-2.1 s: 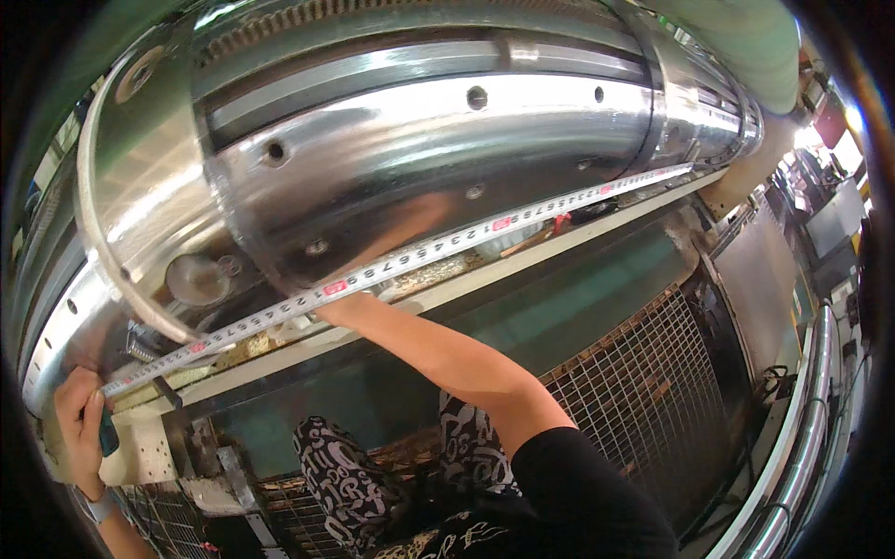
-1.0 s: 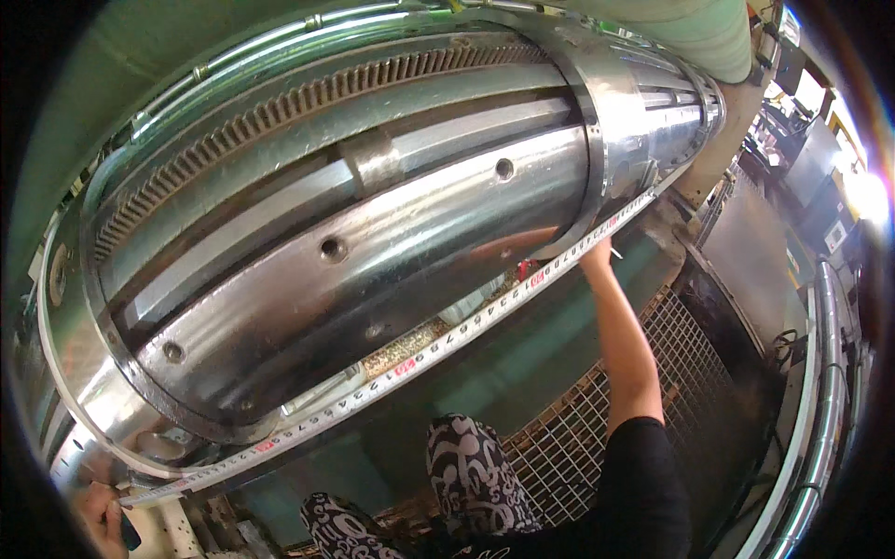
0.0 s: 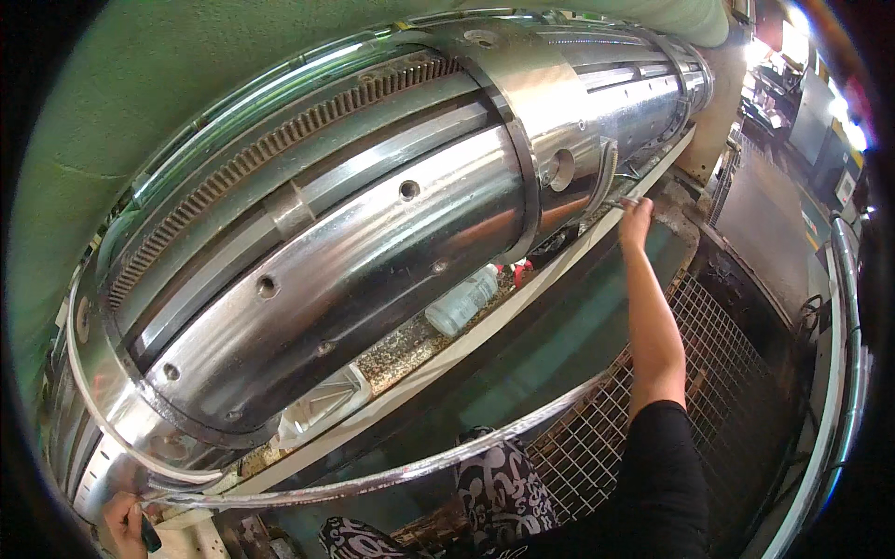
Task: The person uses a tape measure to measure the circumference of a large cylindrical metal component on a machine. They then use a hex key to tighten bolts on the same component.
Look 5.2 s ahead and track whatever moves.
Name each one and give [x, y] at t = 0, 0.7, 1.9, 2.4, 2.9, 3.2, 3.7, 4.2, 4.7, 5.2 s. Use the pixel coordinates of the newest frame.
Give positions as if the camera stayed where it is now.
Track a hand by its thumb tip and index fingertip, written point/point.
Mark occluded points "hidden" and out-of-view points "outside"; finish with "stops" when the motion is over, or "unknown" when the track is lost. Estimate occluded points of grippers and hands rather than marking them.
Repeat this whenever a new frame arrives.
tape measure with teal case: [399, 475] [323, 486] [342, 343] [351, 378] [334, 371] [325, 372] [229, 432] [203, 463] [195, 474] [202, 464]
long steel hex key: [622, 204] [583, 400] [586, 396] [626, 219] [614, 215] [613, 208] [587, 133] [89, 267] [95, 251] [100, 256]
medium steel hex key: [611, 282] [592, 372] [605, 370] [647, 182] [641, 186] [641, 182] [474, 185] [115, 278] [124, 278] [122, 286]
left hand: [136, 514]/[129, 490] [151, 526]/[147, 530] [134, 512]/[135, 512] [132, 511]/[134, 516] [134, 514]/[133, 518] [135, 515]/[134, 520] [143, 510]/[138, 512] stops
right hand: [627, 200]/[633, 200] [592, 366]/[589, 374] [604, 361]/[597, 370] [630, 172]/[624, 174] [615, 167]/[611, 168] [607, 161]/[608, 164] [518, 158]/[496, 143] [96, 283]/[102, 252] [107, 263]/[109, 239] [123, 275]/[116, 251]

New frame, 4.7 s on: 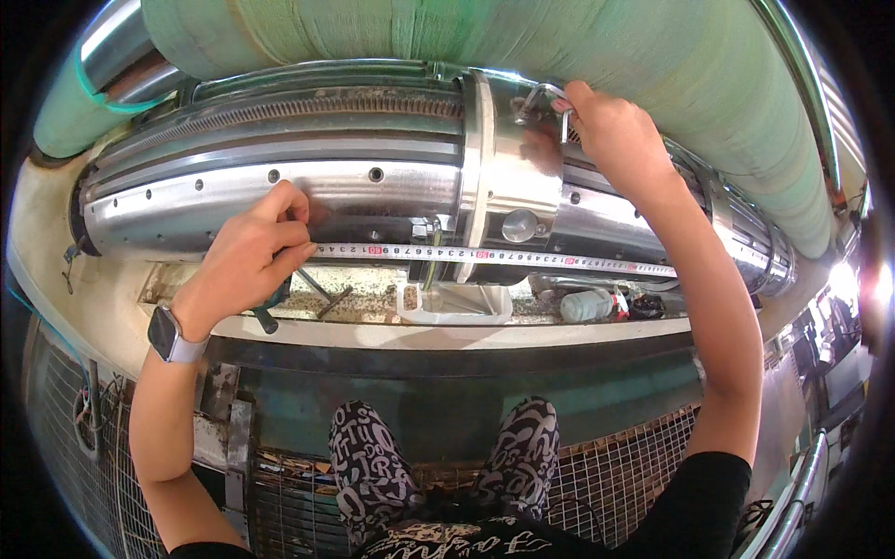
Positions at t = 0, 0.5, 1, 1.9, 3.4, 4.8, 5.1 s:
long steel hex key: [559, 94] [560, 100] [588, 144] [611, 185] [614, 167] [608, 148] [612, 153]
medium steel hex key: [565, 126] [550, 123] [619, 165] [635, 224] hidden [620, 167] [644, 154]
right hand: [571, 111]/[581, 106] [570, 125]/[575, 113] [599, 161]/[608, 178] [614, 159]/[586, 181] [620, 211]/[621, 212] [611, 161]/[616, 166] [610, 150]/[612, 178]

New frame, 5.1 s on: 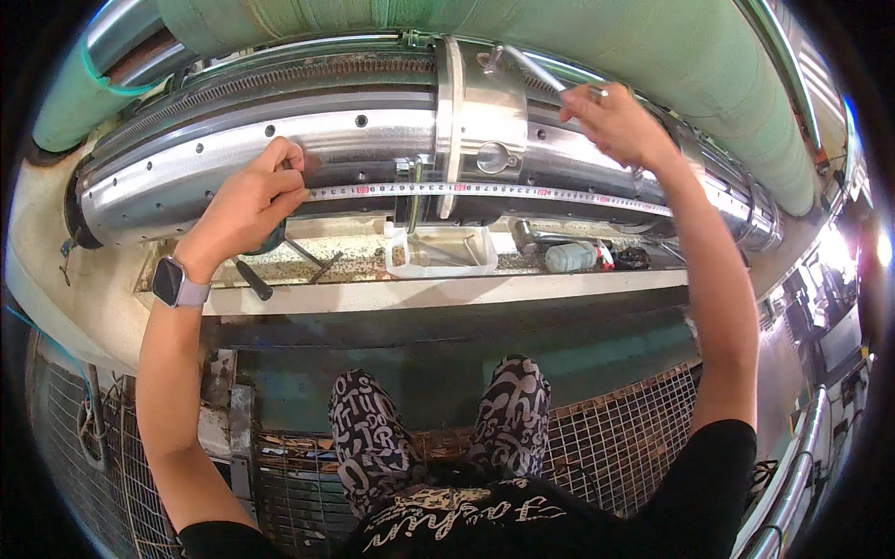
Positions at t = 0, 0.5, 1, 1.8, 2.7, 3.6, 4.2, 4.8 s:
tape measure with teal case: [461, 189] [461, 193] [450, 204] [445, 197] [450, 193] stops
long steel hex key: [571, 95] [575, 113] [566, 108] stops
medium steel hex key: [600, 94] [612, 192] [564, 307] [439, 263] [443, 254] [460, 261] [481, 269] [494, 203]
small thin hex key: hidden hidden hidden hidden hidden [427, 263] [440, 238] [471, 181]
right hand: [568, 92]/[574, 119] [576, 101]/[569, 132] [559, 301]/[549, 293] [449, 261]/[444, 252] [438, 250]/[442, 244] [427, 274]/[426, 265] [480, 256]/[468, 234] [473, 172]/[472, 168]

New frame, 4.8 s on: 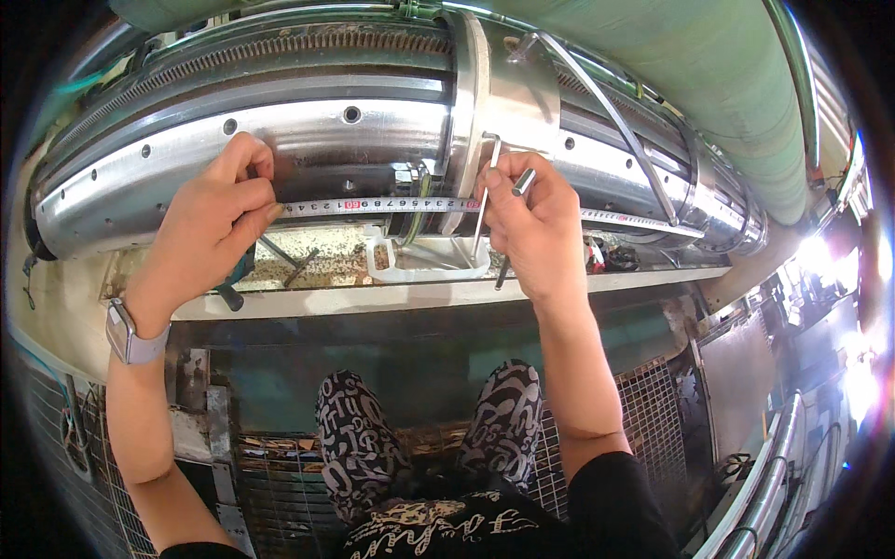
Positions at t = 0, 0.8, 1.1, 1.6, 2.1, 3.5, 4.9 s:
medium steel hex key: [513, 224] [527, 157] [458, 321] [531, 319] [642, 267] hidden [502, 320]
small thin hex key: [487, 193] [512, 122] [434, 311] hidden hidden hidden [502, 300]
right hand: [491, 183]/[489, 177] [559, 151]/[537, 129] [474, 304]/[453, 292] [543, 246]/[519, 261] [665, 148]/[640, 177] [399, 258]/[396, 247] [488, 303]/[497, 294]

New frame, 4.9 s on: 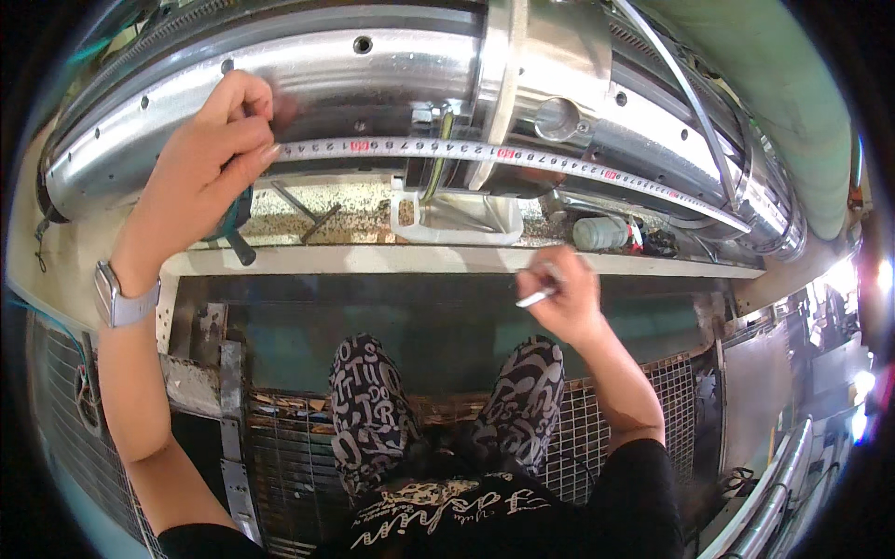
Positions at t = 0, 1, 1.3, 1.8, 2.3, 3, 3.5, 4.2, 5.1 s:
tape measure with teal case: [496, 154] [494, 154] [491, 152] [483, 153] [478, 153] [467, 156] [476, 153] [490, 143] [489, 143]
medium steel hex key: [536, 296] [621, 142] [635, 145] [621, 169] [648, 182] [546, 328] [526, 256] [500, 259] [517, 226]
small thin hex key: [538, 274] [613, 70] [609, 75] [604, 74] [584, 83] [487, 265] [474, 220] stops
left hand: [266, 153]/[243, 151] [274, 152]/[258, 147] [275, 153]/[259, 147] [276, 156]/[253, 156] [278, 156]/[255, 156] [271, 161]/[246, 160] [275, 147]/[251, 146] [266, 140]/[250, 141] [248, 152]/[228, 158]
right hand: [522, 276]/[533, 267] [582, 71]/[591, 64] [586, 77]/[593, 64] [581, 73]/[573, 72] [618, 97]/[602, 74] [529, 293]/[509, 272] [488, 229]/[497, 222] [532, 207]/[509, 214] [533, 242]/[522, 272]

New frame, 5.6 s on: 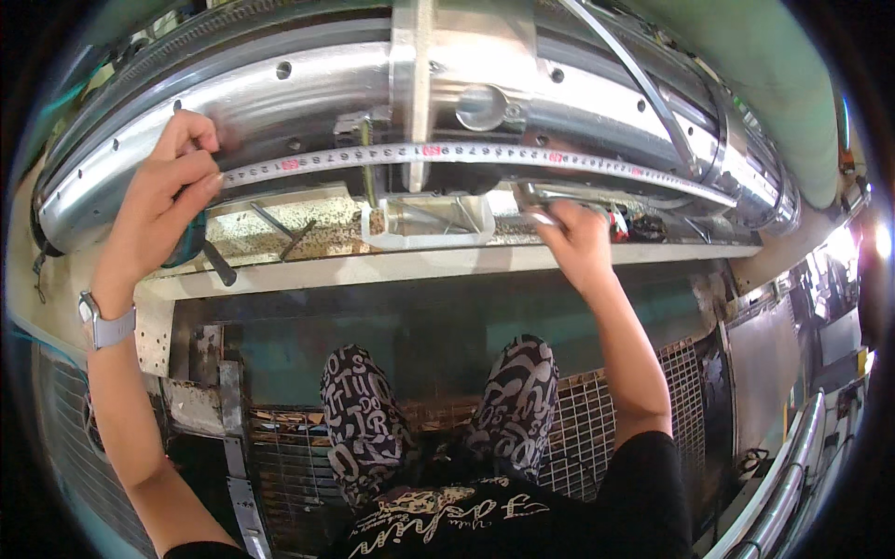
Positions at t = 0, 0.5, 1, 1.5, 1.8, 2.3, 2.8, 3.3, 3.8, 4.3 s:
tape measure with teal case: [447, 152] [421, 156] [335, 165] [351, 162] [444, 157] [441, 158] [447, 159] [430, 156] [423, 158] [419, 158]
long steel hex key: [643, 81] [629, 57] [322, 9] outside outside outside outside outside outside outside
medium steel hex key: [545, 219] [707, 79] [340, 79] [412, 69] [654, 19] outside outside outside outside outside
right hand: [534, 218]/[556, 231] [666, 83]/[629, 125] outside/[296, 21] [337, 3]/[319, 99] [646, 49]/[638, 24] [606, 10]/[594, 6] outside [612, 6]/[615, 8] [598, 16]/[605, 34] [581, 9]/[569, 17]

